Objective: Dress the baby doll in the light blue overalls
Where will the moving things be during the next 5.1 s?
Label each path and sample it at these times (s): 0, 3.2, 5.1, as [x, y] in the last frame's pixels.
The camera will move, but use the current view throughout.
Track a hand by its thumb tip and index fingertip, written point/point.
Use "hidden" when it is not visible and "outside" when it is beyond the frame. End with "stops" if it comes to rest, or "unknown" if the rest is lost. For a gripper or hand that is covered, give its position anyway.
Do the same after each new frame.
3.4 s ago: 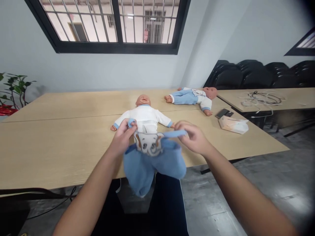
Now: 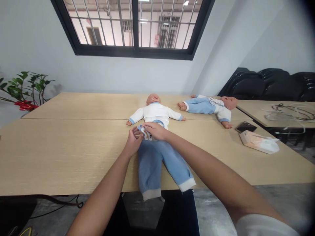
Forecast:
light blue overalls: [158, 155] [166, 158] [158, 158]
left hand: [144, 133]/[138, 128] [149, 124]/[147, 135] [144, 125]/[141, 133]
right hand: [145, 126]/[142, 130] [148, 128]/[153, 131] [149, 126]/[150, 128]

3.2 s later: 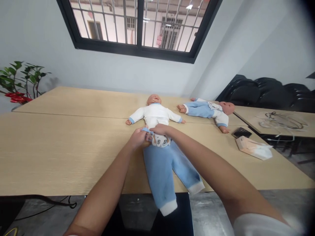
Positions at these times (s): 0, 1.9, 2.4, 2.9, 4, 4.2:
light blue overalls: [165, 161] [157, 160] [155, 160] [157, 163] [157, 169] [156, 167]
left hand: [150, 125]/[147, 136] [145, 125]/[141, 134] [144, 129]/[141, 129] [144, 153]/[143, 150] [144, 152]/[140, 147] [146, 148]/[141, 143]

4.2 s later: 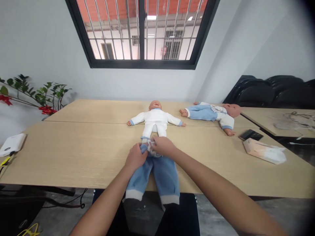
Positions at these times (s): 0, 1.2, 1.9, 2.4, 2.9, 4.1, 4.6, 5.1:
light blue overalls: [156, 167] [155, 152] [154, 151] [155, 154] [152, 164] [156, 174] [157, 171] [164, 185]
left hand: [146, 149]/[143, 145] [144, 128]/[145, 130] [142, 141]/[139, 140] [146, 138]/[143, 132] [140, 154]/[140, 154] [152, 162]/[152, 159] [149, 174]/[152, 167] [164, 207]/[163, 205]
right hand: [153, 144]/[153, 143] [157, 125]/[155, 124] [154, 121]/[153, 124] [153, 132]/[155, 126] [155, 153]/[154, 155] [149, 141]/[145, 136] [162, 217]/[162, 208] [175, 217]/[171, 208]

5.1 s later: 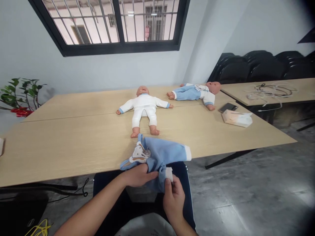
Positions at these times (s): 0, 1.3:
light blue overalls: [157, 157] [152, 162]
left hand: [158, 173]/[157, 172] [163, 188]/[161, 168]
right hand: [167, 178]/[164, 174] [156, 188]/[152, 173]

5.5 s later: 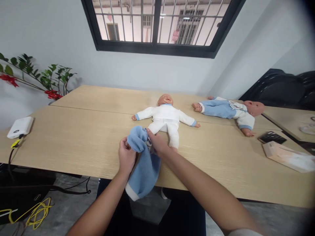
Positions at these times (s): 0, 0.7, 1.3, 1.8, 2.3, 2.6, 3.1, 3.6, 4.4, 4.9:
light blue overalls: [144, 163] [146, 165] [160, 130] [161, 132] [160, 136] [158, 139] [165, 142] [161, 143] [161, 143] [159, 148]
left hand: [138, 143]/[131, 138] [137, 141]/[136, 143] [136, 151]/[133, 149] [145, 162]/[138, 161] [147, 165]/[141, 165] [144, 161]/[137, 168] [182, 116]/[182, 115] [175, 115]/[168, 122] [170, 131]/[173, 131] [174, 142]/[166, 138]

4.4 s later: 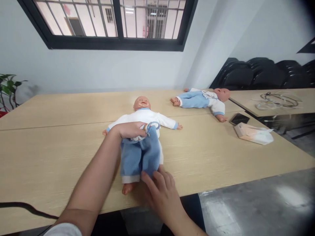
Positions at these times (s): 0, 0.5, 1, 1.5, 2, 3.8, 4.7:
light blue overalls: [141, 152] [140, 157] [142, 152] [139, 156] [141, 154] [139, 157] [144, 163]
left hand: [148, 135]/[152, 134] [155, 148]/[147, 143] [151, 137]/[154, 134] [162, 143]/[160, 142] [163, 140]/[162, 137] [148, 172]/[148, 171] [144, 162]/[149, 153]
right hand: [150, 182]/[145, 172] [149, 175]/[147, 170] [164, 165]/[159, 148] [164, 152]/[160, 136] [164, 141]/[158, 127] unknown

